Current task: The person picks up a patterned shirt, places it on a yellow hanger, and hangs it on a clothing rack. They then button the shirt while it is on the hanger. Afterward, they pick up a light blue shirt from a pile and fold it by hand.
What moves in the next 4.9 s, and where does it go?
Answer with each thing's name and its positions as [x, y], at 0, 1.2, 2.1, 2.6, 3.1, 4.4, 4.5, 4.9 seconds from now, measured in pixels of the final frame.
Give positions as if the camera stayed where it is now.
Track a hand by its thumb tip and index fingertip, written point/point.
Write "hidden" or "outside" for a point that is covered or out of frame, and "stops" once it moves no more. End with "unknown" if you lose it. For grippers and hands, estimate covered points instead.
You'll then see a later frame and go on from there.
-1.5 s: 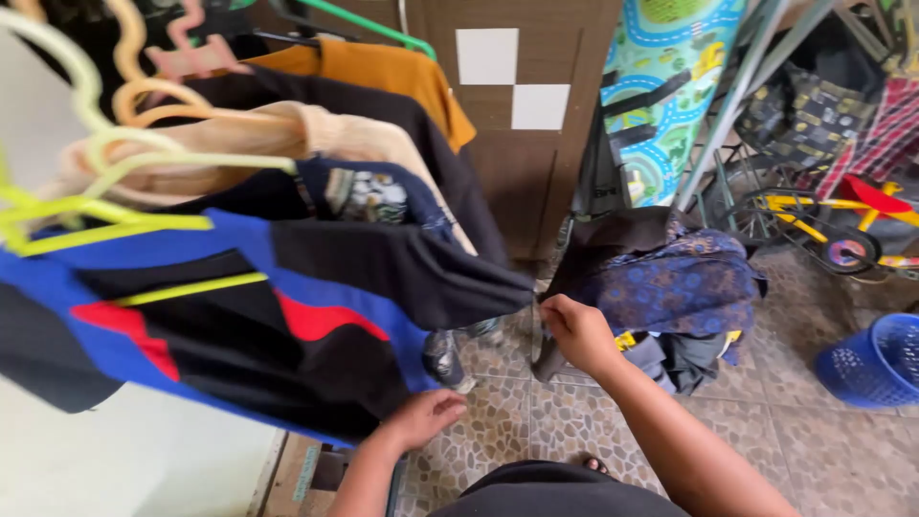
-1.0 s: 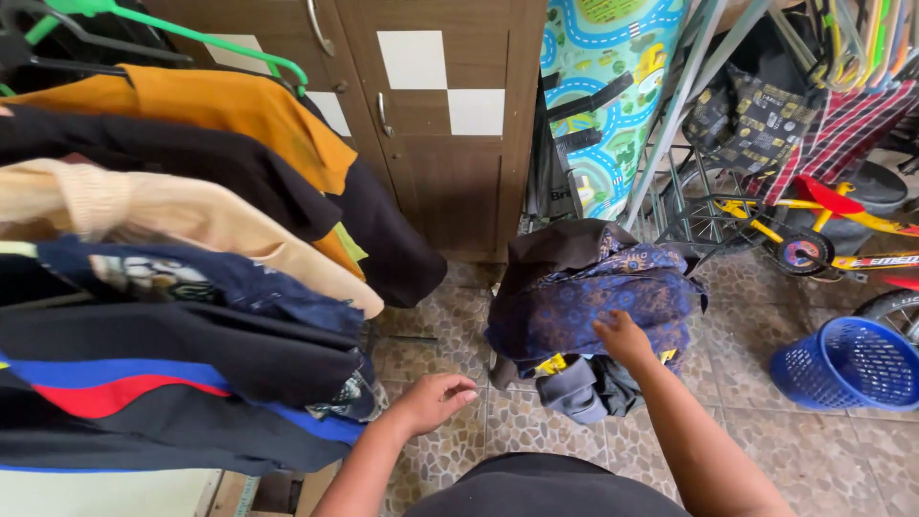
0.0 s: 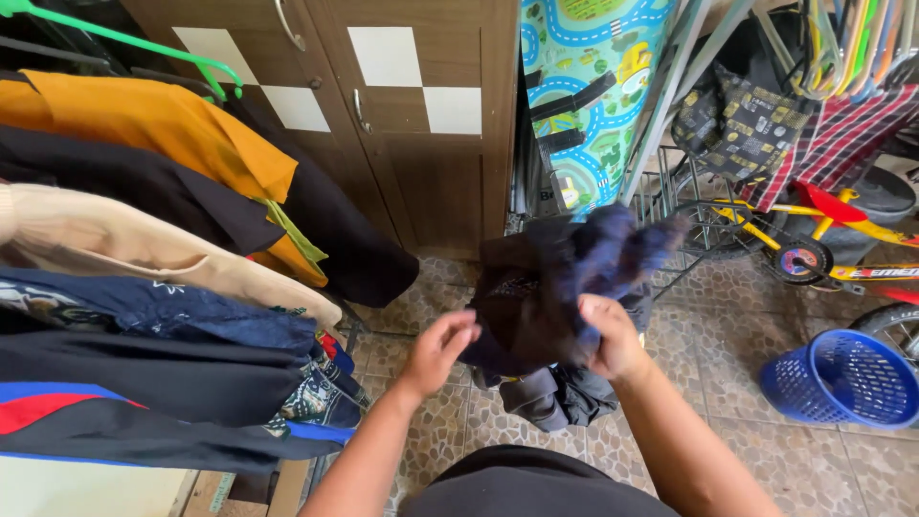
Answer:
purple and blue patterned shirt: [560, 294] [297, 425] [258, 417] [328, 368] [247, 442] [403, 495] outside outside
left hand: [466, 333]/[473, 315] [296, 335]/[304, 335] [288, 312]/[309, 318] [230, 322]/[255, 295] [320, 376]/[324, 345] [337, 394]/[351, 366] [354, 389]/[365, 381] [508, 469]/[503, 461]
right hand: [587, 303]/[580, 329] [382, 353]/[371, 343] [320, 482]/[312, 470] [484, 345]/[494, 338] [323, 403]/[366, 302] [572, 480]/[544, 416] outside/[561, 480] outside

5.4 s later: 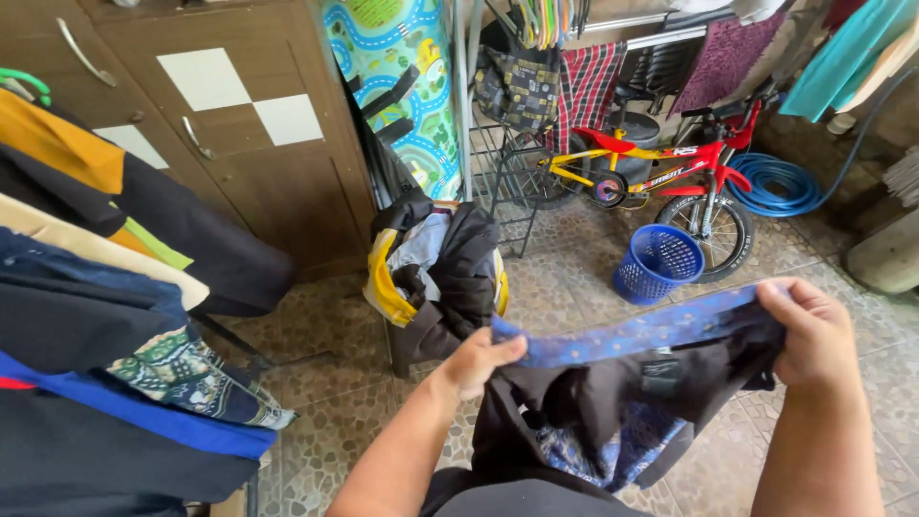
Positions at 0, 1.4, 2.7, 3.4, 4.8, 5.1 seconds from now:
purple and blue patterned shirt: [632, 395] [422, 211] [447, 176] [439, 179] [405, 202] [385, 208]
yellow plastic hanger: hidden outside outside outside [513, 116] [493, 154]
left hand: [525, 343]/[530, 351] [348, 186]/[374, 178] [401, 180]/[418, 164] [401, 180]/[411, 174] [362, 150]/[364, 159] [336, 148]/[347, 153]
right hand: [763, 286]/[761, 290] [564, 115]/[559, 114] [515, 27]/[524, 12] [496, 27]/[508, 10] [520, 129]/[503, 139] [510, 164]/[494, 180]

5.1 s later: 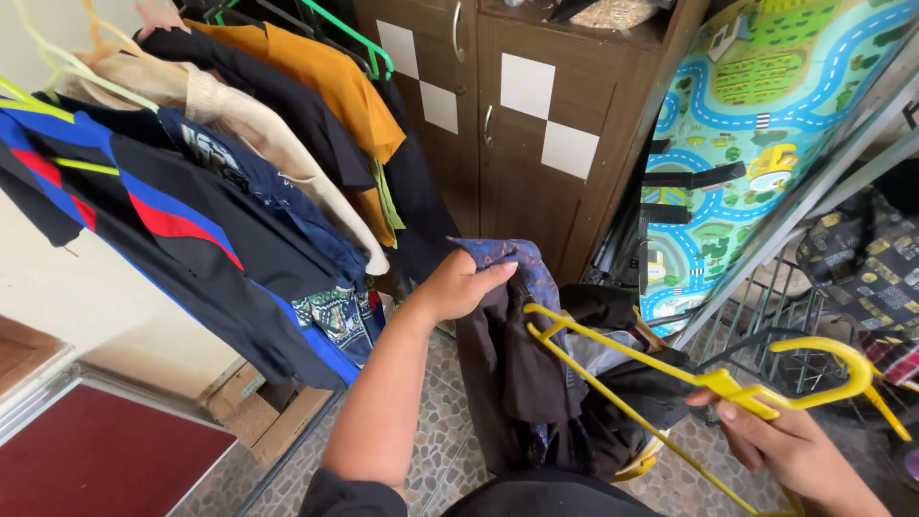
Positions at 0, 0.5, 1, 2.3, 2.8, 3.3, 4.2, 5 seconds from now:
purple and blue patterned shirt: [514, 352] [477, 363] [454, 455] outside outside outside outside outside
yellow plastic hanger: [696, 395] [586, 411] [542, 490] outside outside outside outside outside
left hand: [513, 264]/[527, 268] [482, 284]/[463, 309] [487, 415]/[513, 421] outside outside outside outside outside
right hand: [725, 405]/[689, 398] [614, 423]/[592, 413] [540, 448]/[530, 458] outside [463, 460]/[461, 466] outside outside [271, 473]/[261, 457]

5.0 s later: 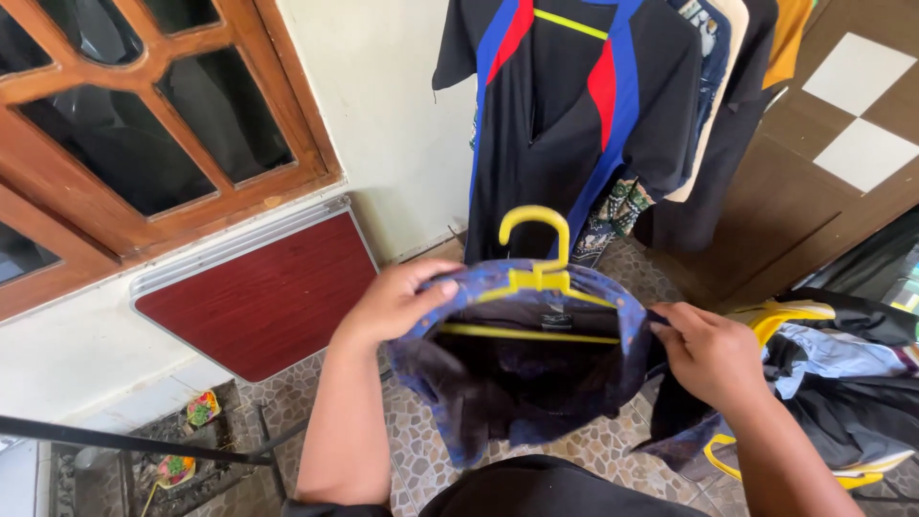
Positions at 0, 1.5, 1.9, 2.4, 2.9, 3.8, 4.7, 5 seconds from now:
purple and blue patterned shirt: [524, 366] [528, 259] [529, 230] [525, 192] [517, 107] [509, 60] [520, 72] [539, 120]
yellow plastic hanger: [534, 294] [549, 214] [537, 171] [535, 128] [558, 25] outside outside outside
left hand: [452, 285]/[463, 270] [492, 210]/[521, 180] [477, 174]/[486, 139] [487, 140]/[475, 122] [485, 42]/[476, 35] outside [477, 52]/[491, 21] [480, 99]/[467, 73]
right hand: [662, 324]/[653, 309] [568, 205]/[559, 210] [597, 212]/[602, 218] [598, 162]/[592, 143] [625, 89]/[628, 69] [578, 5]/outside [594, 54]/[597, 29] [583, 161]/[592, 167]

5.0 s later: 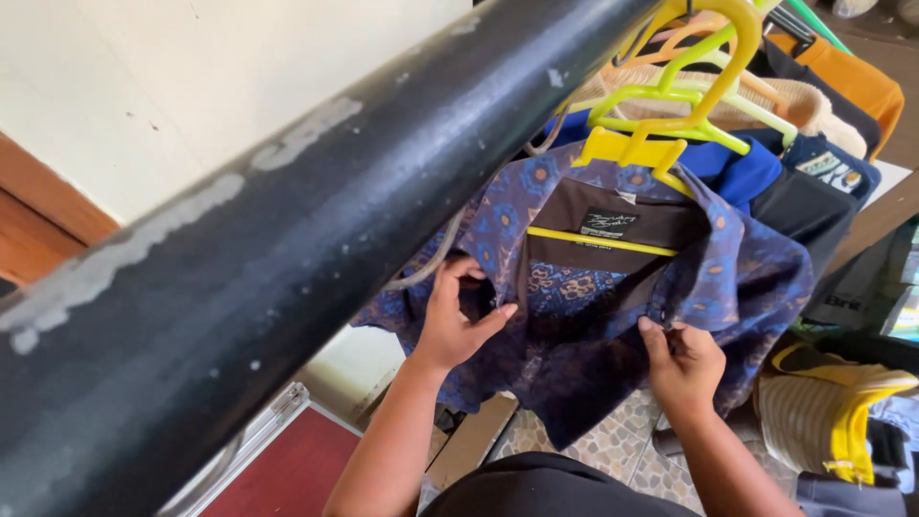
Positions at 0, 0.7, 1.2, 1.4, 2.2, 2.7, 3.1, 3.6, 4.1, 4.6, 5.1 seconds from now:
purple and blue patterned shirt: [589, 302] [644, 325] [592, 324] [577, 324] [585, 327] [592, 329] [585, 320] [587, 336] [592, 349] [585, 362] [586, 342]
left hand: [509, 308]/[477, 273] [499, 340]/[497, 320] [531, 377]/[514, 364] [554, 395]/[550, 376] [537, 375]/[539, 370] [554, 385]/[557, 377] [565, 386]/[573, 385] [594, 419]/[599, 414] [609, 447]/[595, 453] [614, 450]/[613, 441] [619, 443]/[660, 442]
right hand: [650, 327]/[666, 335] [603, 347]/[619, 355] [590, 381]/[589, 385] [579, 394]/[583, 394] [586, 391]/[572, 384] [566, 388]/[573, 379] [603, 398]/[609, 401] [605, 424]/[614, 421] [622, 442]/[627, 433] [622, 449]/[637, 442] [631, 433]/[645, 435]

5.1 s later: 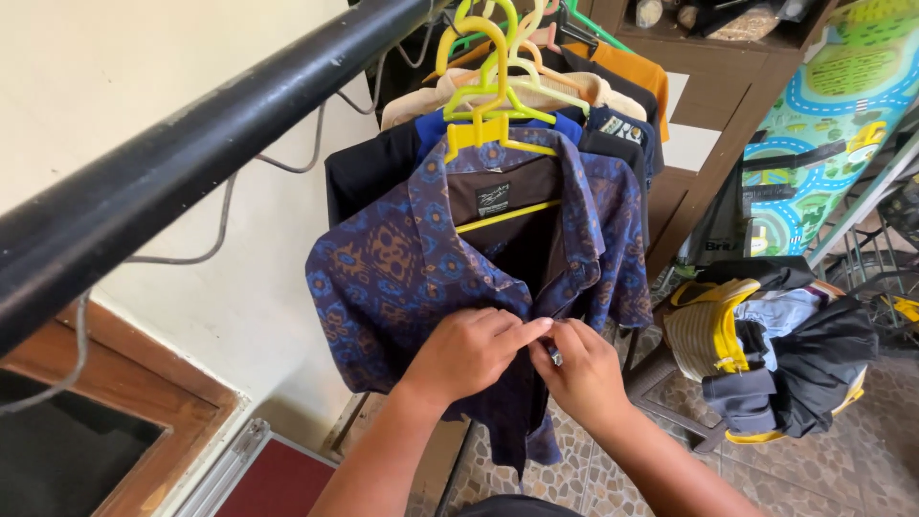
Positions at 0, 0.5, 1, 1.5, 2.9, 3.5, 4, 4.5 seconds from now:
purple and blue patterned shirt: [485, 273] [489, 269] [494, 267] [495, 274] [505, 290] [499, 286] [500, 283] [491, 294]
left hand: [517, 332]/[544, 323] [516, 316]/[498, 337] [527, 352]/[510, 314] [509, 340]/[506, 330] [493, 385]/[495, 380] [509, 402]/[512, 398] [492, 380]/[514, 387] [535, 408]/[519, 408]
right hand: [537, 340]/[546, 337] [538, 330]/[536, 325] [539, 346]/[538, 343] [531, 353]/[536, 350] [596, 386]/[562, 363] [575, 373]/[585, 371] [581, 376]/[575, 370] [550, 403]/[560, 402]

